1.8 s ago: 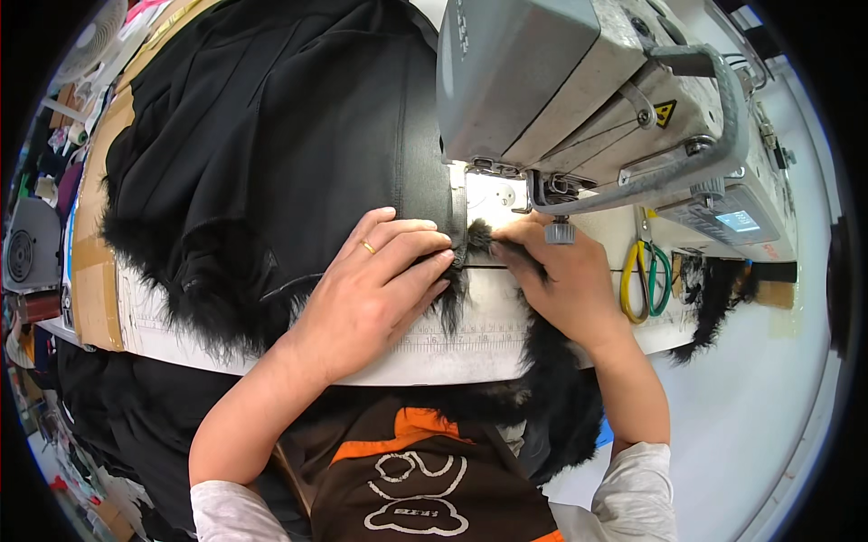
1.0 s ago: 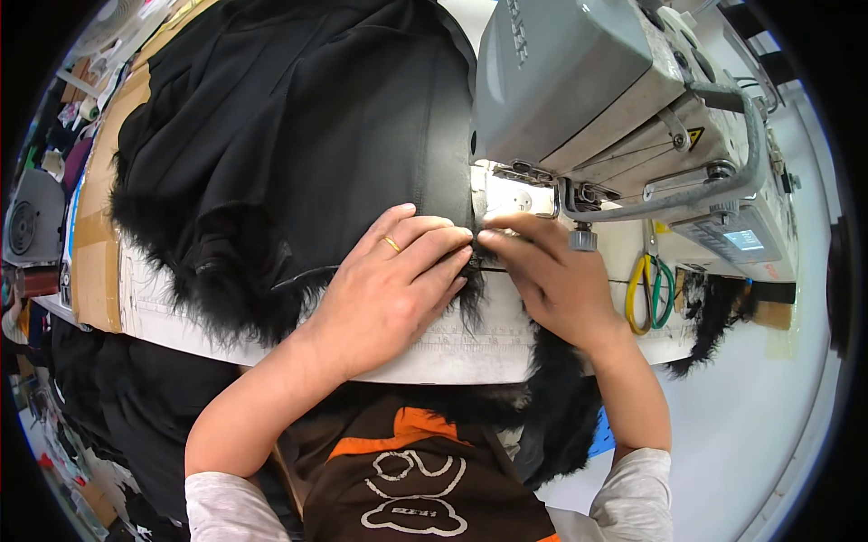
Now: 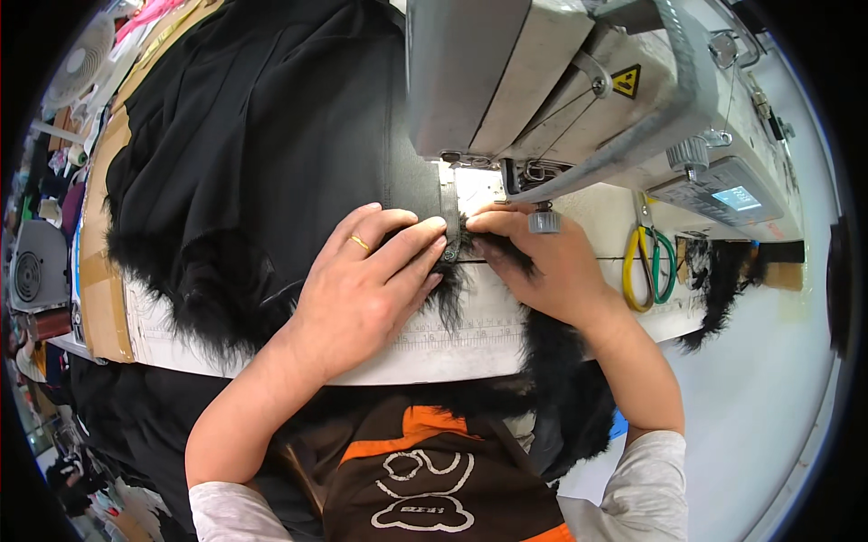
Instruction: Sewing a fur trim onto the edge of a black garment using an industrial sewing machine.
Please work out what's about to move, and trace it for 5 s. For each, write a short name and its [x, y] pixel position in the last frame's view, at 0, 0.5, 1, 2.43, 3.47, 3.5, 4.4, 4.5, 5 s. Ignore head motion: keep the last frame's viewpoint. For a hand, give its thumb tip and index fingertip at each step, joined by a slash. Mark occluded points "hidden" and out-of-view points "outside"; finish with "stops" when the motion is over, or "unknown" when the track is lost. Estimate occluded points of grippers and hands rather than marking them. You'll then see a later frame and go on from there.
black garment with fur edge: [278, 156] [271, 148] [258, 119] [268, 130] [233, 123] [232, 126] [219, 145] [227, 137] [241, 126]
long black fur trim strip: [551, 346] [554, 359] [553, 335] [553, 321] [549, 355] [545, 357] [259, 393] [271, 387] [305, 405]
left hand: [424, 278]/[438, 242] [421, 280]/[438, 241] [424, 243]/[439, 208] [423, 219]/[428, 201] [415, 227]/[425, 201] [410, 224]/[420, 198] [403, 230]/[415, 201] [409, 229]/[427, 204] [389, 235]/[416, 209]
right hand: [488, 246]/[478, 224] [490, 265]/[465, 240] [493, 244]/[476, 226] [505, 245]/[493, 214] [498, 240]/[493, 214] [495, 243]/[493, 217] [296, 445]/[283, 415] [369, 443]/[373, 412] [450, 227]/[440, 200]

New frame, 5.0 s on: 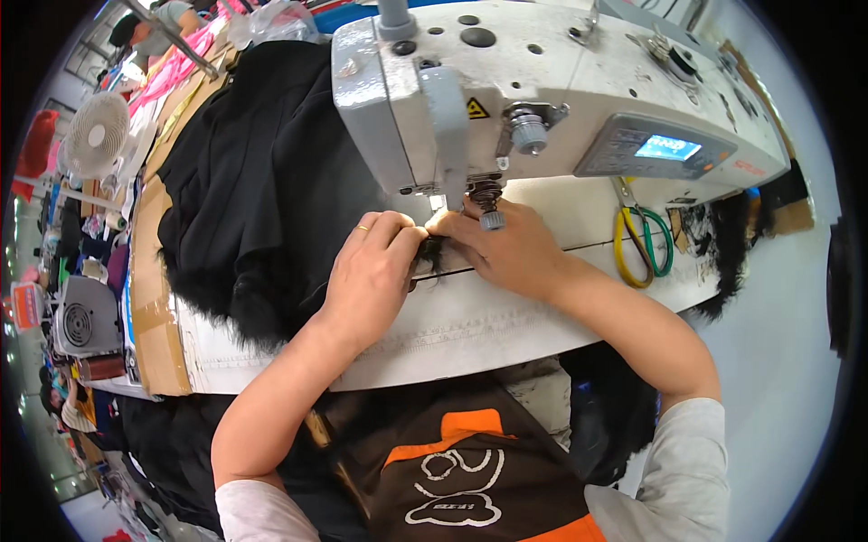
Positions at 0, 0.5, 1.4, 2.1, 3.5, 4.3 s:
black garment with fur edge: [269, 190] [271, 185] [277, 181] [275, 175] [287, 176] [283, 172]
long black fur trim strip: [346, 406] [346, 400] [349, 360] stops
left hand: [402, 259]/[418, 234] [380, 278]/[404, 247] [401, 249]/[421, 218] [401, 248]/[417, 222] [398, 243]/[422, 215] [397, 234]/[410, 217]
right hand: [450, 244]/[436, 223] [471, 249]/[445, 239] [510, 226]/[499, 222] [498, 220]/[503, 218] [552, 231]/[561, 215] [526, 223]/[508, 205]

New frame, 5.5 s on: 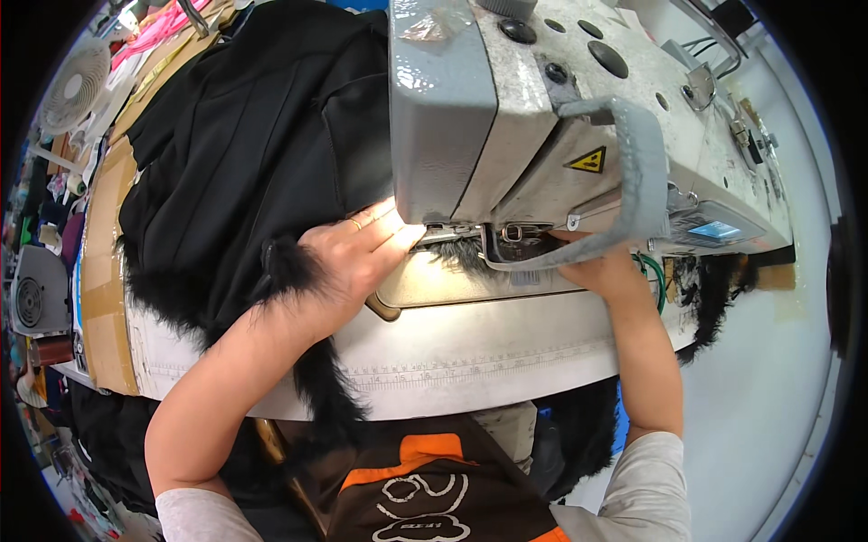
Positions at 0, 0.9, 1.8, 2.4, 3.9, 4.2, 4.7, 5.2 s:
black garment with fur edge: [269, 156] [248, 172] [277, 139] [271, 136] [264, 124] [225, 149] [260, 157] [267, 152]
long black fur trim strip: [325, 386] [328, 401] [318, 375] [314, 354] [314, 354] [314, 354] [327, 416] [325, 412]
left hand: [378, 256]/[410, 232] [381, 270]/[422, 235] [382, 256]/[415, 239] [338, 235]/[336, 200] [296, 261]/[302, 238] [267, 261]/[271, 243] [376, 307]/[400, 269] [369, 301]/[392, 264]
right hand: [561, 245]/[540, 226] [573, 274]/[530, 234] [570, 269]/[560, 239] [520, 251]/[511, 239] [499, 283]/[472, 267] [487, 282]/[470, 263] [482, 289]/[474, 276] [487, 287]/[466, 270]

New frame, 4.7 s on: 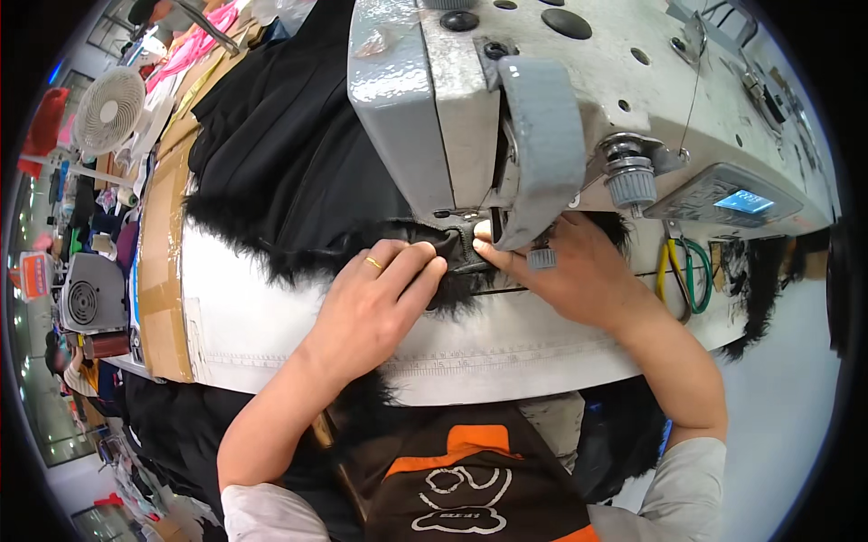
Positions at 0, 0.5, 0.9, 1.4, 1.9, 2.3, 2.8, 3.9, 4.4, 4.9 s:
black garment with fur edge: [298, 163] [305, 157] [300, 155] [298, 160] [296, 157] [307, 153] [317, 133] [303, 147] [298, 153] [306, 154]
long black fur trim strip: [364, 396] [363, 392] [373, 376] [369, 384] [372, 369] [370, 356] [366, 350] [377, 376] [372, 372] [372, 361]
left hand: [417, 295]/[437, 257] [411, 289]/[430, 253] [413, 275]/[432, 243] [403, 286]/[414, 261] [424, 263]/[432, 248] [428, 249]/[436, 240] [431, 252]/[435, 244] [408, 271]/[420, 245] [406, 280]/[423, 249] [419, 266]/[435, 243]
right hand: [521, 276]/[512, 263] [525, 274]/[504, 257] [528, 256]/[527, 248] [511, 269]/[486, 253] [555, 252]/[530, 232] [569, 241]/[540, 223] [573, 253]/[547, 238] [541, 244]/[539, 234] [543, 252]/[529, 234] [564, 241]/[542, 224]

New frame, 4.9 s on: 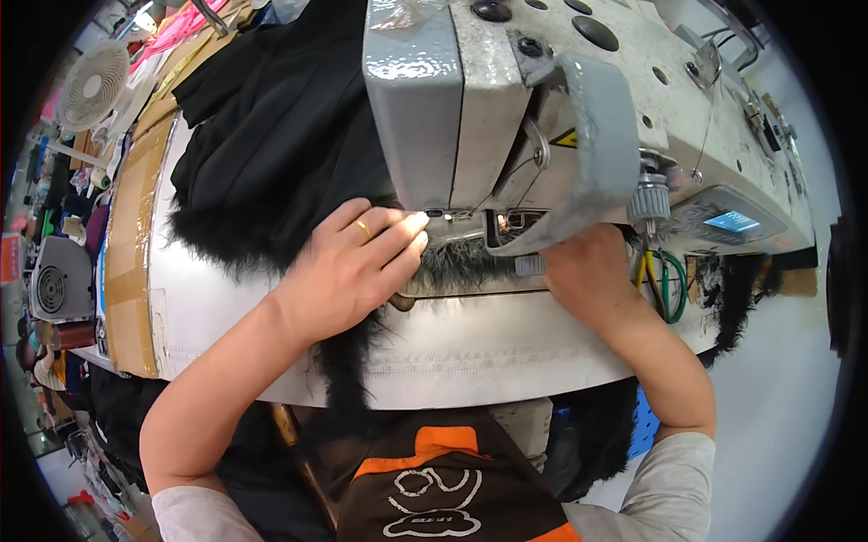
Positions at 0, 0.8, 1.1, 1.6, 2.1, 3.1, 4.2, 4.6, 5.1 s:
black garment with fur edge: [285, 142] [302, 126] [301, 128] [306, 145] [293, 158] [298, 147] [297, 146] [294, 141] [290, 137]
long black fur trim strip: [345, 366] [351, 349] [354, 350] [358, 391] [352, 378] [352, 369] [355, 385] stops
left hand: [394, 268]/[413, 244] [412, 245]/[418, 236] [412, 242]/[424, 227] [405, 279]/[422, 243] [424, 235]/[429, 225] [396, 219]/[412, 205] [436, 257]/[434, 248] [419, 254]/[399, 262] [419, 277]/[407, 273]
right hand: [543, 250]/[522, 231] [564, 249]/[549, 233] [565, 242]/[554, 231] [554, 258]/[533, 232] [506, 234]/[498, 227] [482, 210]/[448, 202] [445, 264]/[435, 289] [451, 226]/[424, 220] [446, 212]/[456, 243]

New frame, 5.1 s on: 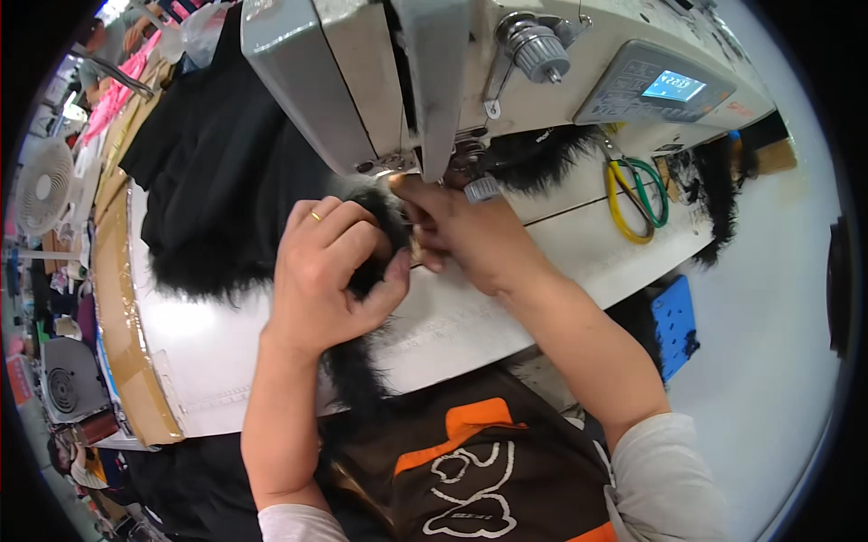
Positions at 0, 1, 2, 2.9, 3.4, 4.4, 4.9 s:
black garment with fur edge: [228, 163] [251, 226] [252, 224] [227, 168] [242, 170] [281, 179] [281, 182]
long black fur trim strip: [355, 373] [380, 387] [379, 380] [365, 371] [361, 338] [401, 347] [402, 348]
yellow and green handled scissors: [628, 182] [628, 182] [574, 281] [648, 220] stops
left hand: [389, 254]/[375, 253] [437, 255]/[450, 241] [437, 243]/[445, 231] [388, 220]/[378, 206] [386, 194]/[375, 188] [395, 205]/[388, 204] [395, 206]/[390, 205]
right hand: [395, 183]/[415, 210] [591, 303]/[605, 307] [590, 306]/[588, 264] [416, 272]/[383, 203] [417, 321]/[388, 264] [478, 179]/[474, 165] [473, 185]/[469, 175]

